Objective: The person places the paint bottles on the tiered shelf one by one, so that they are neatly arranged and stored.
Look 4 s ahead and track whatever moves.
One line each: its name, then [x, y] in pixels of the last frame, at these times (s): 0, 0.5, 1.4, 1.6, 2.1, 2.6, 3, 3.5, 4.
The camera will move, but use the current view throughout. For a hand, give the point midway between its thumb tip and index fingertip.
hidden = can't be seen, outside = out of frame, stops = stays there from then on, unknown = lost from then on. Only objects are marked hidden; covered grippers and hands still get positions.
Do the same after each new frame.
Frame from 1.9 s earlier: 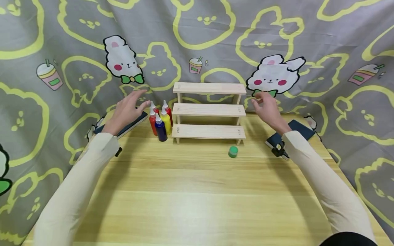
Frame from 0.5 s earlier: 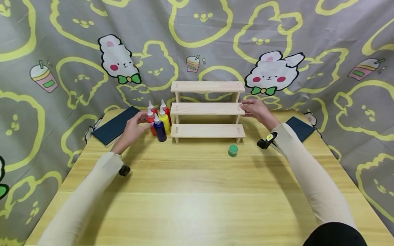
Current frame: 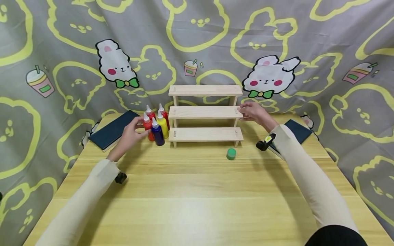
orange-red paint bottle: [149, 128] [148, 130] [145, 86] [154, 81] [173, 78] [192, 78] [200, 78] [212, 78] [216, 77]
left hand: [147, 125] [146, 126] [142, 78] [153, 72] [173, 68] [193, 70] [202, 73] [212, 74] [218, 73]

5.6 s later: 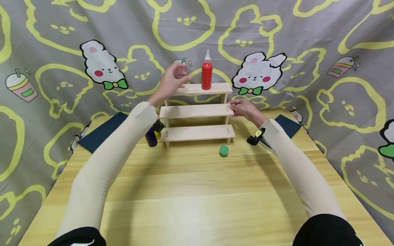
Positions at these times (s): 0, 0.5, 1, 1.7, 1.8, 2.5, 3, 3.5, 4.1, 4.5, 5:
red paint bottle: [141, 119] [141, 119] [141, 119] [141, 119] [141, 119] [141, 119] [139, 116] [135, 91] [155, 78] [173, 80] [183, 79]
left hand: [188, 70] [158, 77] [136, 93] [137, 110] [138, 114] [139, 119] [137, 111] [131, 84] [154, 69] [173, 71] [184, 71]

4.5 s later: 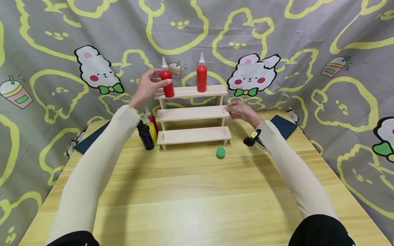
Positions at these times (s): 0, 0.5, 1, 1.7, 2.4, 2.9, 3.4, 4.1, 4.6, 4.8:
red paint bottle: [167, 83] [178, 81] [190, 80] stops
left hand: [168, 74] [178, 73] [191, 72] [196, 72] [192, 72] [184, 75] [168, 83] [148, 103] [142, 117] [143, 123]

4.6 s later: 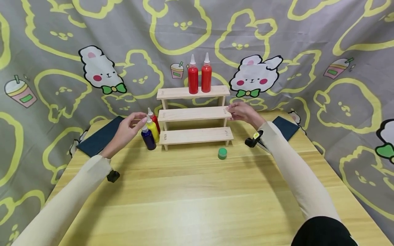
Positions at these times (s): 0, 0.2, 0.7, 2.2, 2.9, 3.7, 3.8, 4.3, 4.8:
dark blue paint bottle: [148, 139] [148, 139] [149, 138] [163, 120] [174, 81] [175, 80] [175, 81] [178, 81] [178, 81]
left hand: [145, 117] [145, 123] [147, 132] [161, 118] [174, 72] [175, 73] [176, 72] stops

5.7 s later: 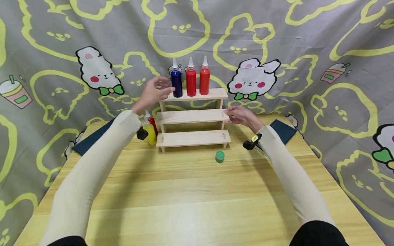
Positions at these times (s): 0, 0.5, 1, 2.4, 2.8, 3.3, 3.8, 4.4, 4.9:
yellow paint bottle: [150, 135] [150, 135] [150, 135] [150, 135] [151, 136] [151, 137] [149, 126] [156, 110] [173, 105]
left hand: [170, 83] [157, 85] [150, 99] [149, 127] [149, 131] [149, 133] [147, 122] [155, 104] [173, 98]

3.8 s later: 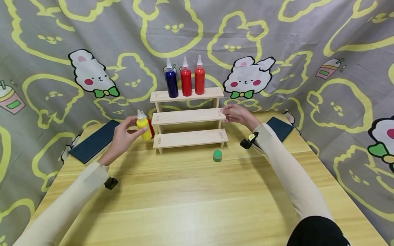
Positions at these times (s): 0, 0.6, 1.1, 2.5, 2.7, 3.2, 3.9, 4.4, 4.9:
yellow paint bottle: [144, 128] [150, 111] [168, 106] [204, 104] stops
left hand: [143, 123] [150, 105] [168, 99] [205, 96] [206, 96] [207, 96] [207, 97] [203, 99] [189, 96]

